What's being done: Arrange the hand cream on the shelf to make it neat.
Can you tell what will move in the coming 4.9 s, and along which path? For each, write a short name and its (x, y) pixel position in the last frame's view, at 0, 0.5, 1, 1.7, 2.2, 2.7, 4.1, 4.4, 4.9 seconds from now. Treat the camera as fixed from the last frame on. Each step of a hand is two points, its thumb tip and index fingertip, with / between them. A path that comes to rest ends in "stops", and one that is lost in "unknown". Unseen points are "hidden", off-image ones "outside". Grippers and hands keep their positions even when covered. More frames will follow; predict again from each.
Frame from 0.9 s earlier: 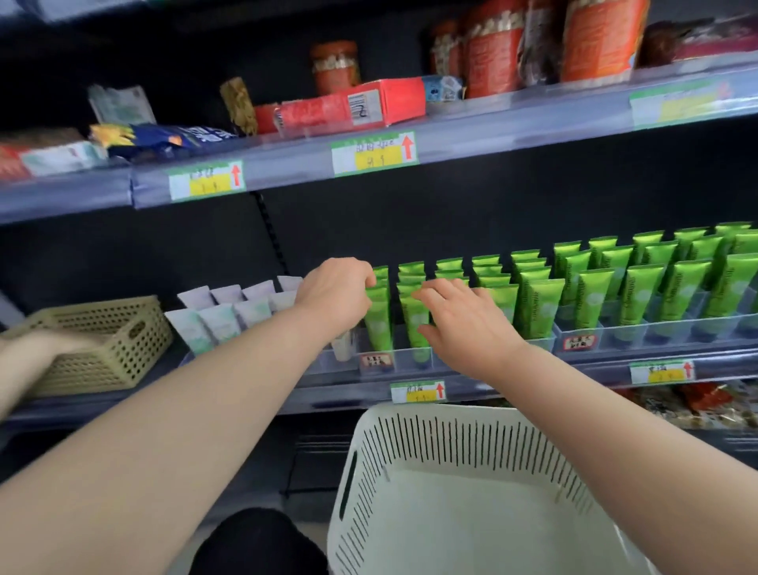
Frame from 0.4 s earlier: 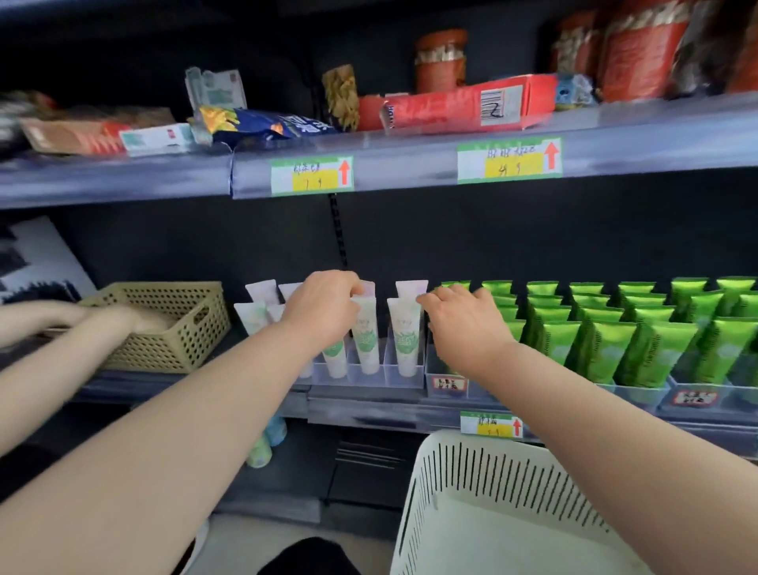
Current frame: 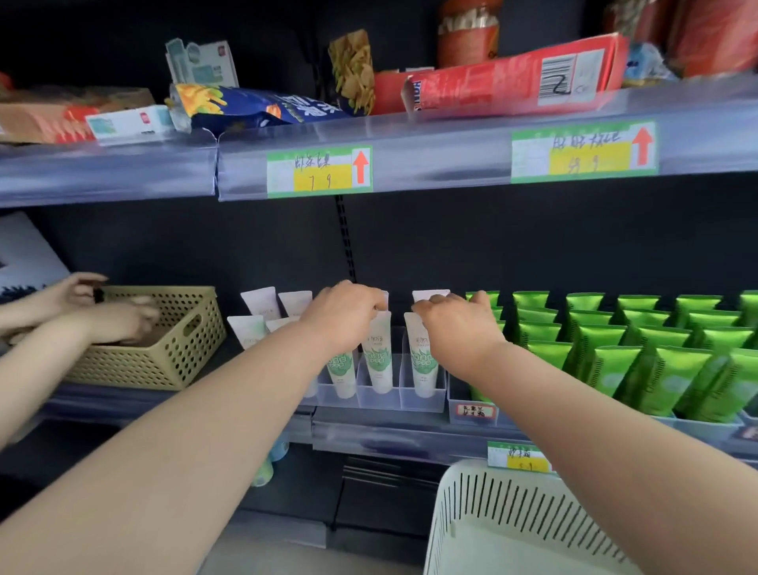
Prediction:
white hand cream tube with green print: (378, 352) (374, 363) (367, 366) (365, 358) stops
white hand cream tube with green print: (341, 366) (341, 366) (332, 358) (320, 361) (322, 365) (329, 369) stops
white hand cream tube with green print: (280, 326) (280, 326) (280, 326) (285, 357) (286, 360) (281, 362) hidden hidden (289, 366)
white hand cream tube with green print: (249, 332) (249, 332) (249, 332) (249, 332) (248, 355) (234, 357) (240, 337) stops
lilac hand cream tube: (430, 296) (430, 296) (430, 296) (430, 296) (430, 296) (430, 296) (424, 312) (420, 312) (421, 306)
lilac hand cream tube: (375, 300) (375, 300) (375, 300) (375, 300) (375, 300) (375, 300) (378, 314) (386, 316) (388, 320)
lilac hand cream tube: (340, 299) (340, 299) (340, 299) (340, 299) (340, 299) (340, 299) hidden hidden (341, 321)
left hand: (364, 307)/(378, 313) (358, 317)/(366, 328) (329, 295)/(340, 290) (273, 318)/(294, 317) (236, 320)/(258, 312) (221, 325)/(250, 321) (361, 288)/(370, 288) (370, 282)/(375, 284) (337, 282)/(343, 273)
right hand: (448, 324)/(420, 303) (430, 319)/(412, 316) (376, 317)/(369, 299) (334, 321)/(326, 325) (316, 323)/(308, 313) (289, 324)/(285, 325) (432, 287)/(424, 289) (433, 287)/(413, 283) (385, 285)/(373, 279)

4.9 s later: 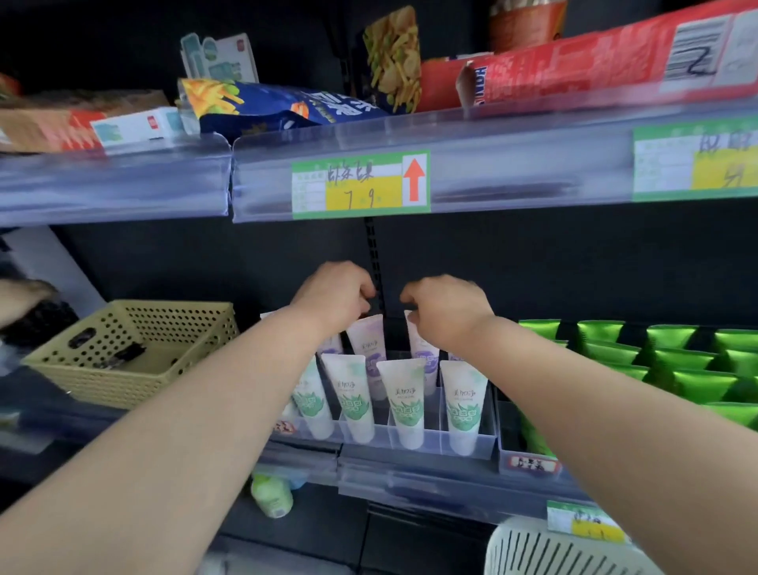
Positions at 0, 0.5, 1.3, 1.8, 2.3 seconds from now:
lilac hand cream tube: (423, 349) hidden hidden (421, 323) (421, 323)
left hand: (364, 304)/(371, 294) (317, 314)/(329, 314) (260, 308)/(280, 299) (269, 308)/(286, 305) (270, 311)/(286, 307)
right hand: (420, 309)/(406, 301) (374, 312)/(369, 312) (352, 314)/(341, 298) (342, 309)/(329, 310) (342, 314)/(329, 309)

